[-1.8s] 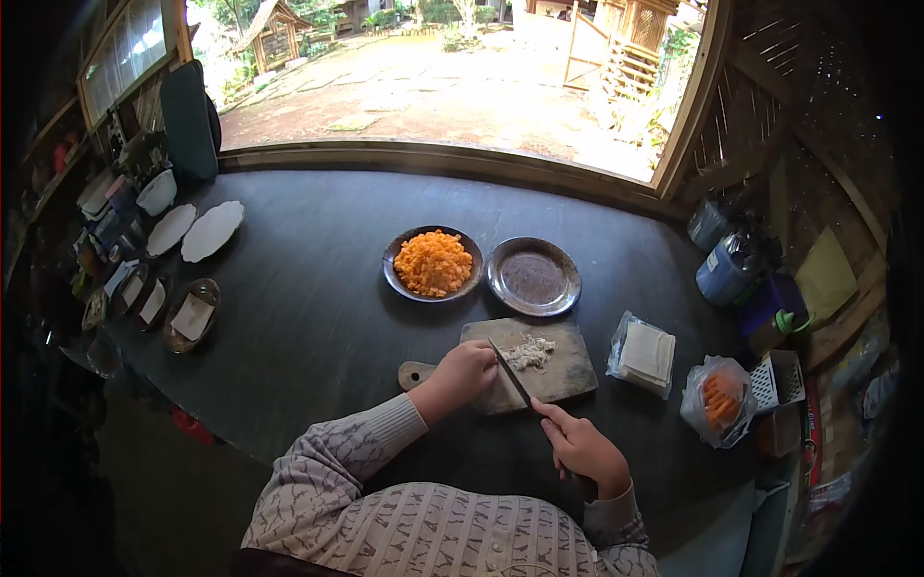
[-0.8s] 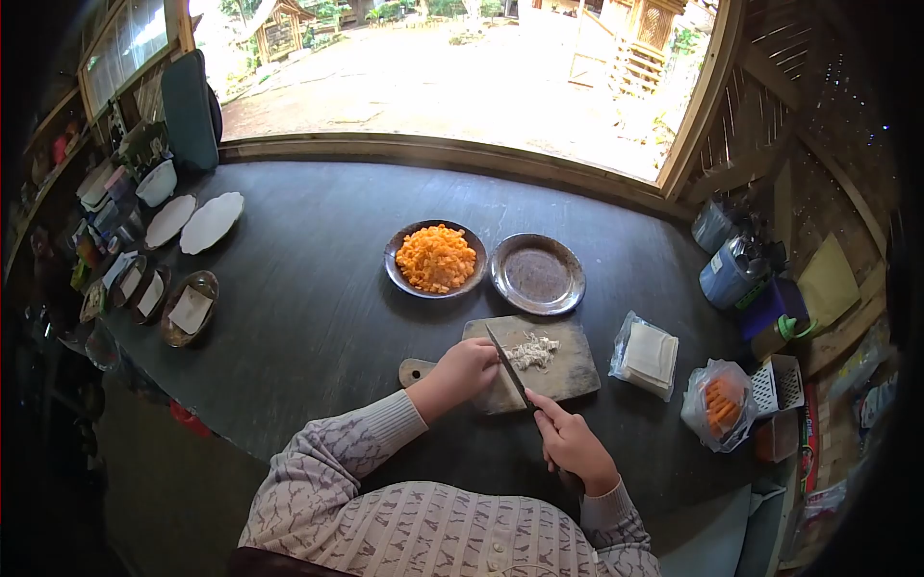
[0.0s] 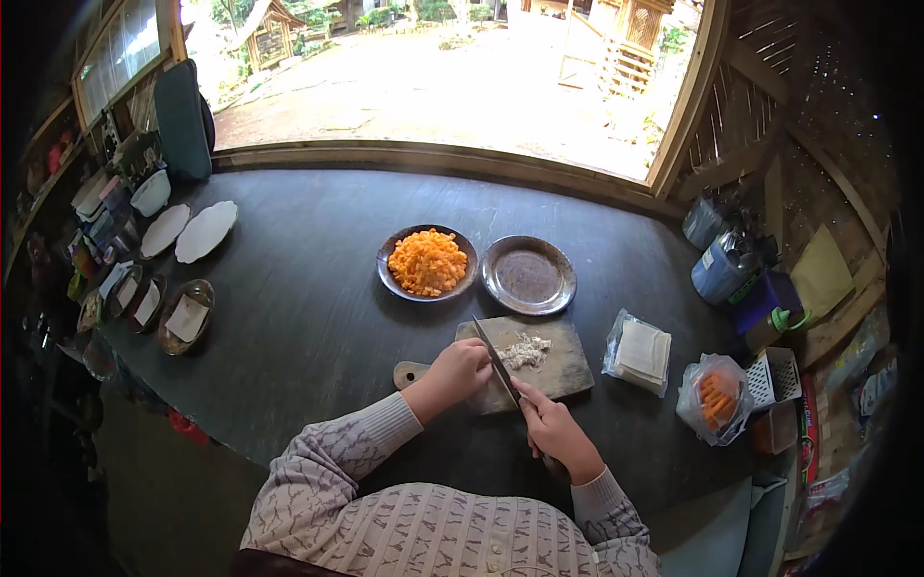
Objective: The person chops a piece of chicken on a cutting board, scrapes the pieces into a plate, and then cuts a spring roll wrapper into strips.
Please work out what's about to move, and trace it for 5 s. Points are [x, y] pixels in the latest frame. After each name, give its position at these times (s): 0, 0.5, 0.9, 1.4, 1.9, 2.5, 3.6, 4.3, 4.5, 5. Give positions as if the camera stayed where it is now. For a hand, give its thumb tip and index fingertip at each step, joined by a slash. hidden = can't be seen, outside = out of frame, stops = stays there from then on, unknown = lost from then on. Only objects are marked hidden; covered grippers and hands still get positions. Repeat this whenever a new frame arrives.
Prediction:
right hand: [523, 399]/[513, 381] [528, 408]/[516, 387] [521, 407]/[511, 388] [524, 403]/[514, 381] [521, 408]/[511, 387] [519, 402]/[508, 382] [533, 419]/[521, 396] [522, 410]/[512, 389] [527, 407]/[516, 387] [529, 415]/[517, 393]

